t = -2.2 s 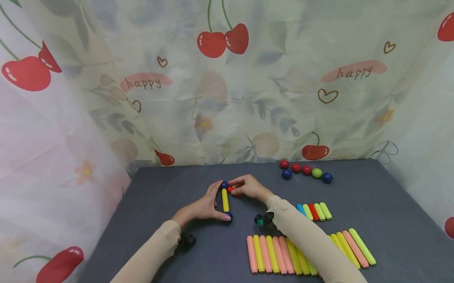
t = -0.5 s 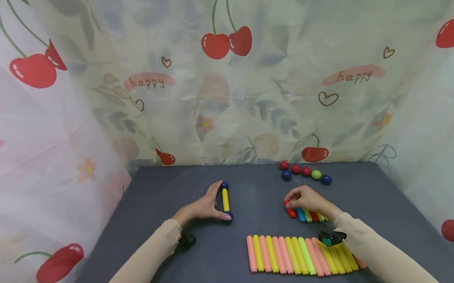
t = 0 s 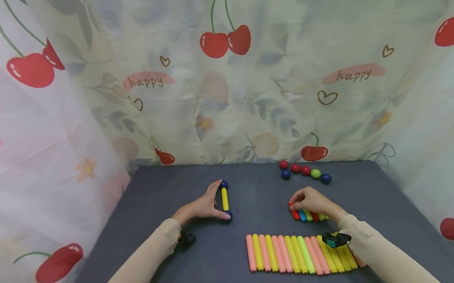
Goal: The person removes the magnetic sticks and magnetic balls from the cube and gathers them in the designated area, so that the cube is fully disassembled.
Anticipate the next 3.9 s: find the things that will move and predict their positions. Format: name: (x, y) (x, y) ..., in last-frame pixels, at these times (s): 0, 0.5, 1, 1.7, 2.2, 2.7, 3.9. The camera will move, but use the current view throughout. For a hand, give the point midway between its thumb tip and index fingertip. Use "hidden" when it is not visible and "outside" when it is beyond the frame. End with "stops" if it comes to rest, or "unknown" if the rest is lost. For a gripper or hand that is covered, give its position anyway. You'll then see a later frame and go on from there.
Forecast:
dark blue magnetic ball: (224, 185) (224, 185) (224, 183) (224, 181) (226, 181) (227, 176) (296, 172)
right hand: (287, 204) (287, 204) (253, 182) (224, 176) (223, 178) (225, 173) (293, 168)

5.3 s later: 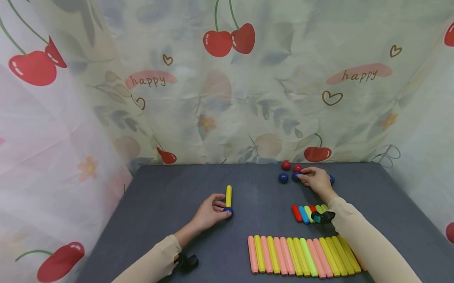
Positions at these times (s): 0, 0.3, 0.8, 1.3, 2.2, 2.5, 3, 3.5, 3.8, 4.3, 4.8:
long yellow magnetic stick: (228, 197) (229, 197) (228, 197) (229, 194) (235, 193) (233, 196) (232, 194) (232, 198) (233, 206) (240, 233) (244, 251)
dark blue magnetic ball: (228, 212) (228, 212) (228, 212) (228, 210) (235, 212) (236, 216) (237, 214) (241, 214) (244, 212) (261, 201) (282, 189)
left hand: (228, 202) (228, 202) (228, 202) (228, 200) (235, 201) (235, 195) (234, 189) (233, 189) (235, 196) (242, 218) (248, 232)
right hand: (296, 172) (297, 173) (286, 170) (250, 193) (236, 203) (235, 206) (237, 206) (240, 206) (244, 204) (260, 195) (280, 183)

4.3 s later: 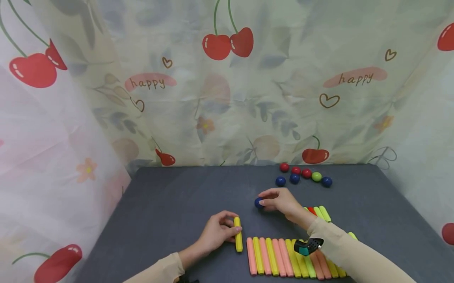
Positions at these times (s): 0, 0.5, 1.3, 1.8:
long yellow magnetic stick: (238, 234) (243, 252) (245, 255) (245, 255)
dark blue magnetic ball: (260, 203) (280, 190) (297, 183) (301, 181)
left hand: (241, 220) (247, 233) stops
right hand: (258, 196) (278, 184) (295, 178) (299, 176)

